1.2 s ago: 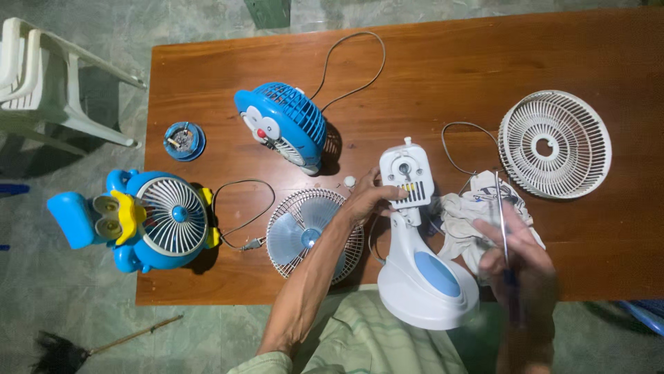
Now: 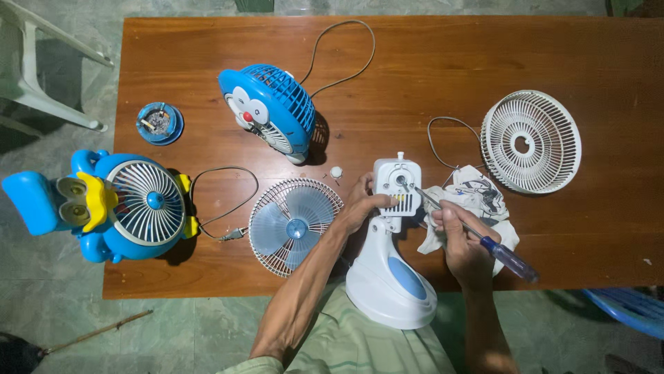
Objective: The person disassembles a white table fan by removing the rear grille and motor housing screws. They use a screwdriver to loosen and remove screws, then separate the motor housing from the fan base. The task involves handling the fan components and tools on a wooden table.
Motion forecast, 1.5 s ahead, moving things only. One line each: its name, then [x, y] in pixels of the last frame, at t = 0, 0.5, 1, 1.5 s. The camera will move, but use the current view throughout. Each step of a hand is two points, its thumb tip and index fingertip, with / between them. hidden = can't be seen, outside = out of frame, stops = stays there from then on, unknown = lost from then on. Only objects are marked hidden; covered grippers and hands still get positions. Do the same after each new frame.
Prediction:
screwdriver with dark blue handle: [477, 236] [458, 225] [452, 223] [454, 234]
left hand: [392, 201]/[385, 179] [393, 201]/[382, 177] [393, 199]/[387, 179] [389, 200]/[372, 176]
right hand: [448, 210]/[442, 202] [429, 198]/[430, 200] [422, 197]/[421, 206] [423, 201]/[423, 203]

